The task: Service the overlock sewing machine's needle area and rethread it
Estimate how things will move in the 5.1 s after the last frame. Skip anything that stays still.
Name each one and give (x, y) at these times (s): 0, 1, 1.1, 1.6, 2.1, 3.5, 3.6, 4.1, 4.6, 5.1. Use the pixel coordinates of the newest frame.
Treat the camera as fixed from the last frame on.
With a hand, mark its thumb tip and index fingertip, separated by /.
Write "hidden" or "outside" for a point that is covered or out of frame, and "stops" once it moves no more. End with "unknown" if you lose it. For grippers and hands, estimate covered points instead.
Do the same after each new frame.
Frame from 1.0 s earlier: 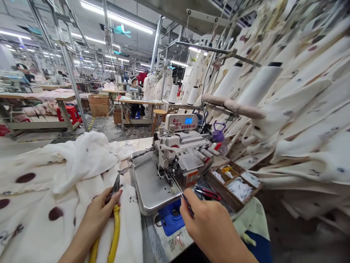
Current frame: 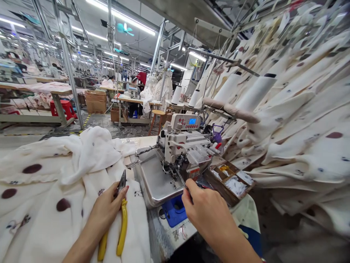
yellow-handled pliers: (118, 210) (117, 210) (117, 210) (117, 210) (118, 210) (106, 195) stops
metal tweezers: (183, 183) (183, 183) (183, 183) (182, 182) (180, 182) (180, 177) (179, 177) stops
left hand: (128, 186)/(125, 188) (128, 187)/(125, 187) (127, 187)/(124, 187) (128, 188)/(124, 186) (127, 188)/(123, 185) (163, 163)/(165, 164) (163, 163)/(165, 163) (162, 160)/(164, 160) (164, 167)/(170, 166) (162, 168)/(173, 169)
right hand: (190, 192)/(187, 196) (189, 191)/(187, 194) (189, 191)/(187, 195) (189, 191)/(186, 194) (185, 187)/(183, 190) (183, 182)/(183, 190) (183, 183)/(184, 191) (179, 185)/(180, 190) (176, 180)/(182, 189) (179, 180)/(181, 190)

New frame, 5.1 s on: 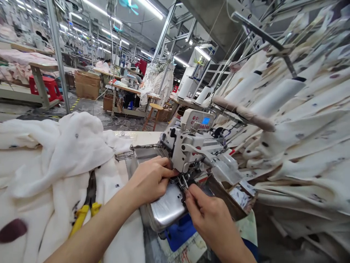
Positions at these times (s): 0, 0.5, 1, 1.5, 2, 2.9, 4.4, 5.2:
metal tweezers: (186, 186) (186, 185) (189, 190) (189, 190) (190, 192) stops
right hand: (188, 193)/(191, 206) (189, 194)/(190, 205) (191, 200)/(193, 213) (191, 199)/(193, 213) (191, 203)/(197, 219) (192, 200)/(192, 212) (193, 198)/(195, 213) (191, 199)/(196, 213)

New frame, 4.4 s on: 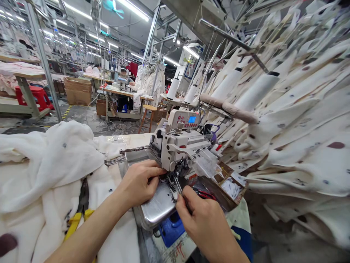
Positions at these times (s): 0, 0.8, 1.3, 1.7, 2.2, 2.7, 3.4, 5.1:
left hand: (155, 177)/(171, 175) (155, 177)/(170, 175) (155, 177)/(170, 175) (155, 177)/(171, 175) (155, 177)/(171, 174) (157, 178)/(171, 176) (157, 177)/(171, 176) (154, 166)/(157, 162)
right hand: (181, 195)/(183, 208) (180, 196)/(185, 208) (180, 196)/(184, 208) (182, 196)/(180, 205) (183, 203)/(186, 216) (183, 197)/(184, 208) (181, 196)/(183, 208) unknown

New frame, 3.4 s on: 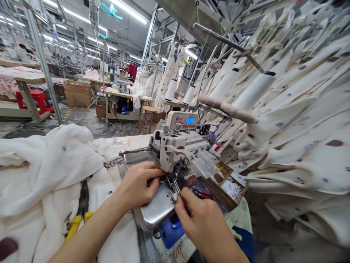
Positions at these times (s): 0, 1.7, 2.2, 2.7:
left hand: (156, 178)/(170, 177) (153, 167)/(156, 164) (134, 155)/(141, 155) (104, 153)/(117, 154)

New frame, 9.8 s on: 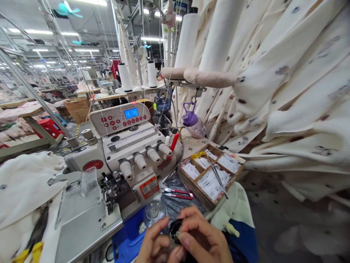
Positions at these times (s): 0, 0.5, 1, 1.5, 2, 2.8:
black and grey needle packet: (176, 230) (170, 197) (172, 206) stops
small silver foil needle wrapper: hidden hidden (170, 247) (151, 256) (153, 257) (152, 259)
right hand: (181, 235)/(179, 238) (211, 203)/(207, 206) (173, 247)/(177, 253) (160, 253)/(160, 259) outside outside

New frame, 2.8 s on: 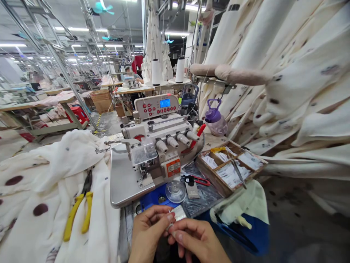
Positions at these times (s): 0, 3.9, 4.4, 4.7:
left hand: (175, 212)/(171, 212) (142, 179)/(125, 178) (139, 180)/(127, 184) (137, 180)/(130, 183)

